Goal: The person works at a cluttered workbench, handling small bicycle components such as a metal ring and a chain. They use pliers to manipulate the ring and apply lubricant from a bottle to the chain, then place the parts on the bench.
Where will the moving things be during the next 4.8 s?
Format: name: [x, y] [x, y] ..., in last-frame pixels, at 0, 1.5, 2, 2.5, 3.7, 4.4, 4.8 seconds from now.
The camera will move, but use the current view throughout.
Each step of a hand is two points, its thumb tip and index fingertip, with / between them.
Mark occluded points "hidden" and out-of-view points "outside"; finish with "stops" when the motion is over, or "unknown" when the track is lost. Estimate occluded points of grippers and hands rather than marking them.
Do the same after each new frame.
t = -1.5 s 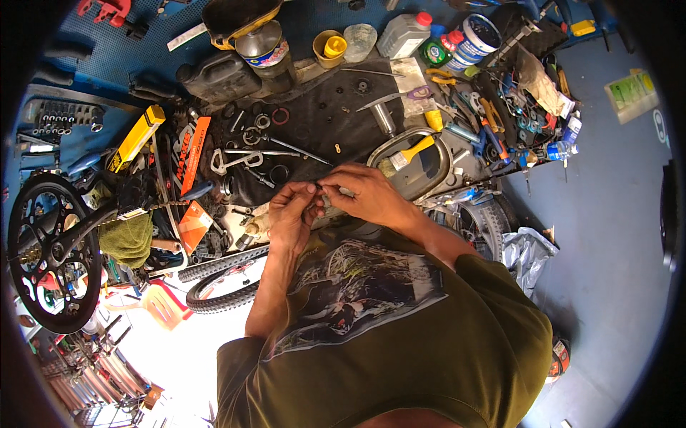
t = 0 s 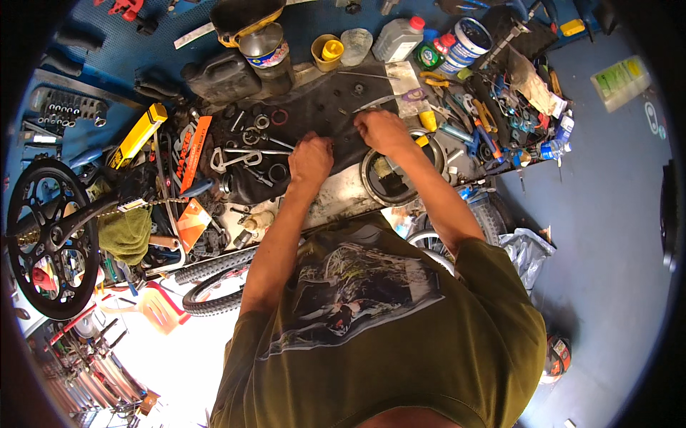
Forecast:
oval metal tray: [403, 168] [343, 188] [328, 193] [342, 190] stops
yellow-handled paintbrush: [394, 159] [343, 176] [328, 180] [346, 176] stops
small dark metal bicycle part: hidden hidden hidden hidden hidden [383, 169] [364, 172]
left hand: [328, 147]/[327, 141] [298, 214]/[291, 208] [300, 211]/[291, 204] [437, 177]/[427, 172] [418, 159]/[414, 159] [377, 175]/[382, 165] [348, 190]/[350, 179]
right hand: [363, 129]/[359, 125] [393, 194]/[392, 181] [421, 164]/[415, 157] [443, 150]/[436, 147] [435, 148]/[432, 140] [416, 146]/[409, 134] [384, 167]/[367, 145]

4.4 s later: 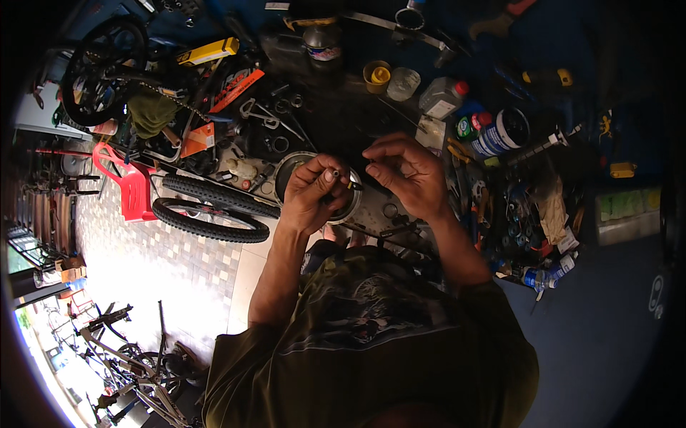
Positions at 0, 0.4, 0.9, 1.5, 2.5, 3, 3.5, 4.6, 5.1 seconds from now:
small dark metal bicycle part: [336, 173] [314, 162] [278, 160] [284, 150] [295, 163] hidden hidden [299, 155] [299, 155]
left hand: [327, 174]/[337, 170] [296, 168]/[304, 163] [264, 165]/[268, 158] [278, 153]/[280, 148] [294, 167]/[295, 159] [302, 177]/[308, 175] [313, 170]/[315, 178] [294, 160]/[293, 151] [292, 159]/[292, 150]
right hand: [371, 170]/[369, 156] [331, 167]/[327, 142] [294, 164]/[293, 113] [296, 157]/[294, 112] [299, 169]/[298, 158] [381, 118]/[381, 112] [375, 111]/[372, 106] [375, 118]/[375, 113] [369, 116]/[370, 109]

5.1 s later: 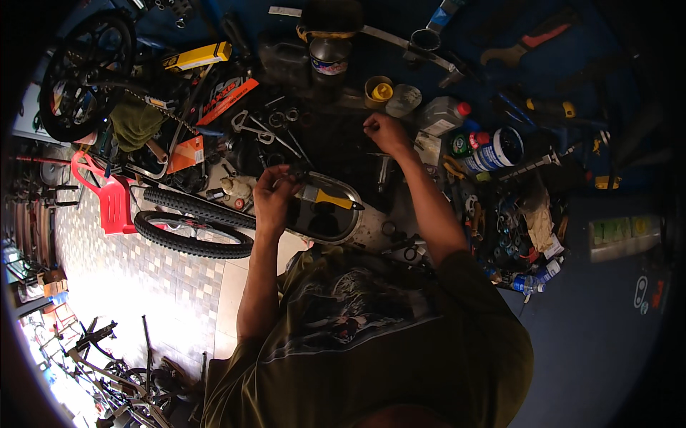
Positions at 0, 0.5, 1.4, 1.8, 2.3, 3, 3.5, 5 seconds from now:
small dark metal bicycle part: [297, 173] [297, 172] [288, 185] hidden hidden hidden hidden hidden
flat silver wrench with looped ends: [253, 127] [253, 127] [253, 127] [253, 127] [253, 129] [306, 203] [293, 200] [302, 189]
left hand: [291, 178]/[290, 167] [292, 178]/[290, 168] [277, 187]/[280, 178] [277, 206]/[278, 196] [261, 199]/[264, 199] [307, 194]/[309, 192] [284, 182]/[294, 174] [298, 175]/[304, 169]
right hand: [365, 131]/[366, 123] [345, 135]/[344, 129] [372, 131]/[367, 126] [311, 130]/[313, 123] [270, 133]/[273, 128] [356, 154]/[353, 150] [370, 139]/[368, 131] [363, 130]/[366, 124]

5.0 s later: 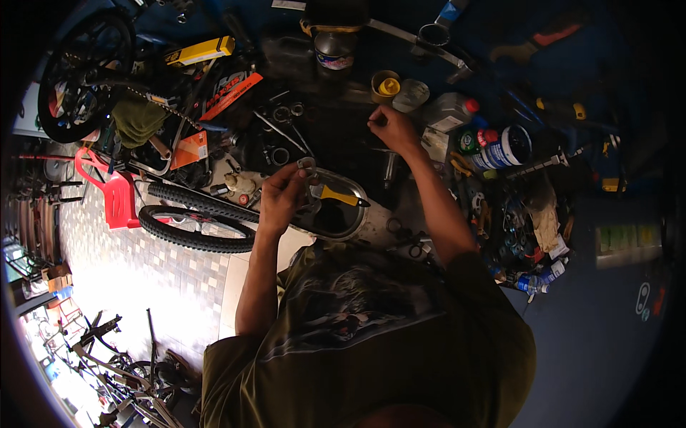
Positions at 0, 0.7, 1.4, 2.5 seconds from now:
flat silver wrench with looped ends: [307, 186] [318, 200] [320, 201] [305, 204]
left hand: [303, 171]/[309, 165] [320, 179]/[323, 174] [320, 180]/[324, 179] [301, 184]/[308, 183]
right hand: [370, 126]/[372, 119] [327, 165]/[318, 160] [325, 167]/[321, 162] [360, 168]/[357, 159]

